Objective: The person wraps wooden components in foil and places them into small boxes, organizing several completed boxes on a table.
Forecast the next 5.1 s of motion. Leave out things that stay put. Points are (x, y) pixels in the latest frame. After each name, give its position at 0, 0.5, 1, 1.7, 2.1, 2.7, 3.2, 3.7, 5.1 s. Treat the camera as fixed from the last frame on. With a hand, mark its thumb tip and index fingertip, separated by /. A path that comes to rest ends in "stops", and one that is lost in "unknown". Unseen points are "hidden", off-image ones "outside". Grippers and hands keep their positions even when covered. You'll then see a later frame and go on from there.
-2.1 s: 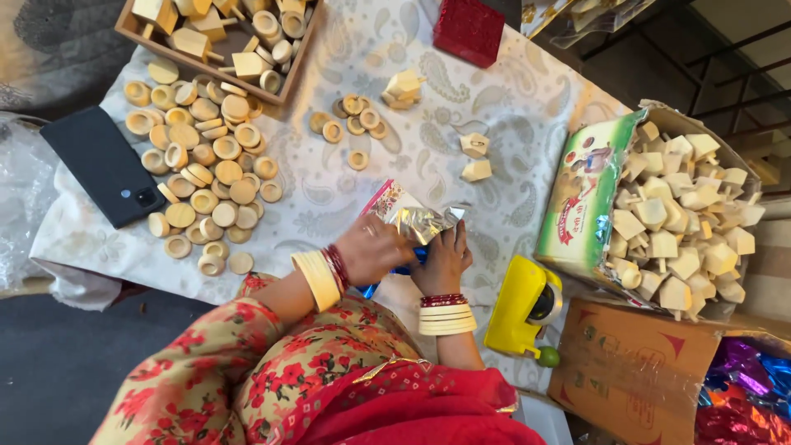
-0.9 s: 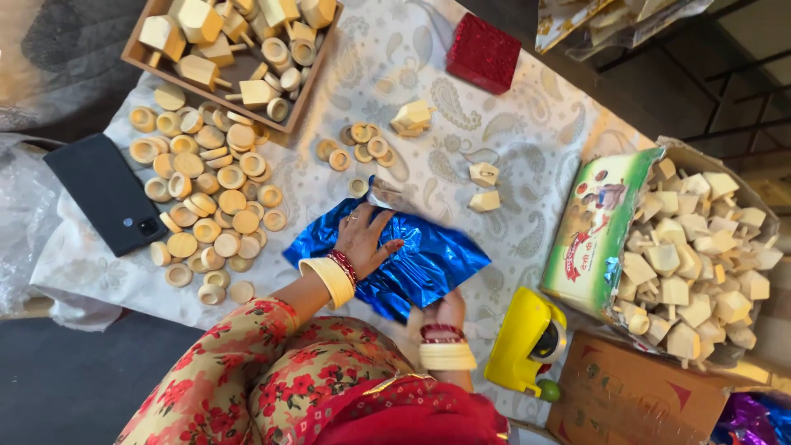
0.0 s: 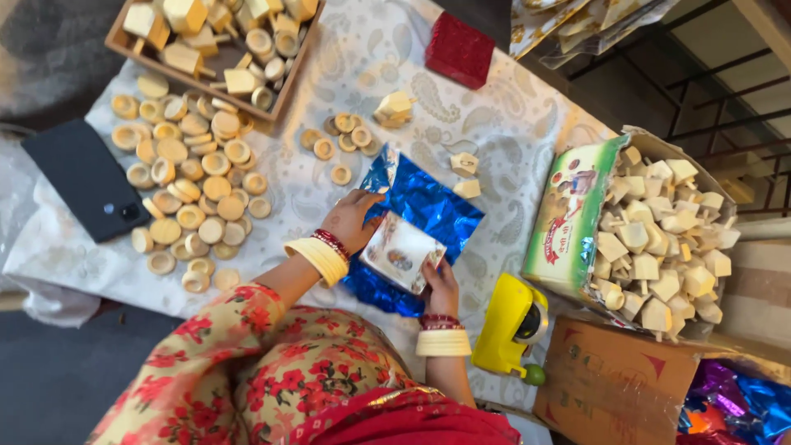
blue and silver foil sheet: (414, 222) (406, 239) (400, 224) (393, 219) (386, 241) (392, 240) (381, 241) (387, 237) (392, 240)
small white and pink printed box: (402, 252) (404, 232) (398, 232) hidden hidden hidden hidden hidden hidden
left hand: (378, 221)/(380, 195) (354, 284)/(362, 280) (374, 268)/(376, 265) (354, 277)/(349, 210) (334, 205)/(335, 195) (387, 263)/(396, 252) (391, 277)/(409, 250) (393, 259)/(403, 211) (394, 214)/(395, 214)
right hand: (429, 263)/(433, 250) (429, 244)/(442, 230) (409, 293)/(410, 272) (423, 222)/(428, 224) (416, 247)/(425, 251) (437, 243)/(443, 236) (421, 223)/(424, 220) (403, 247)/(402, 241) (373, 263)/(407, 232)

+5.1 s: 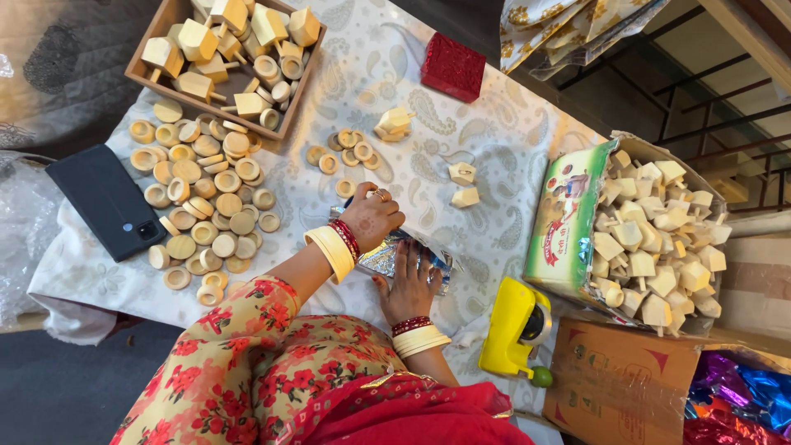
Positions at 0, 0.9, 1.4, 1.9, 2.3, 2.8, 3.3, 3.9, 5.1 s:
left hand: (390, 226)/(391, 225) (382, 252)/(401, 230) (381, 257)/(387, 242) (367, 256)/(377, 251) (368, 258)/(380, 250) (379, 242)/(386, 240) (377, 249)/(385, 241) (374, 267)/(392, 223) (383, 269)/(396, 247)
right hand: (372, 274)/(404, 242) (415, 264)/(430, 254) (408, 265)/(405, 246) (412, 267)/(409, 243) (409, 266)/(409, 246) (386, 278)/(390, 256) (364, 270)/(382, 246) (371, 270)/(387, 248) (381, 273)/(397, 248)

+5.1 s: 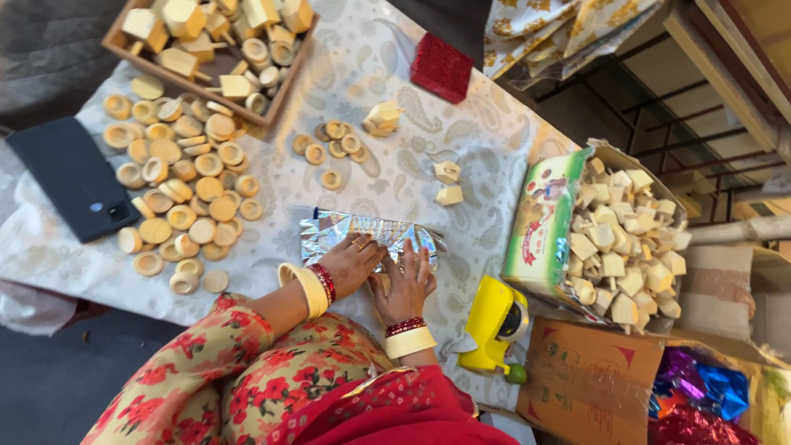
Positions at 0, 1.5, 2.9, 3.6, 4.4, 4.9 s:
blue and silver foil sheet: (371, 241) (368, 221) (375, 228) (370, 227) (362, 246) (387, 255)
left hand: (370, 271)/(384, 249) (372, 252)/(377, 229) (377, 257)/(383, 235) (373, 250)/(382, 230) (354, 248)/(331, 212) (393, 259)/(376, 229)
right hand: (369, 275)/(385, 251) (499, 371)/(498, 365) (400, 237)/(406, 233) (403, 271)/(415, 249) (364, 246)/(386, 216) (403, 243)/(403, 238)

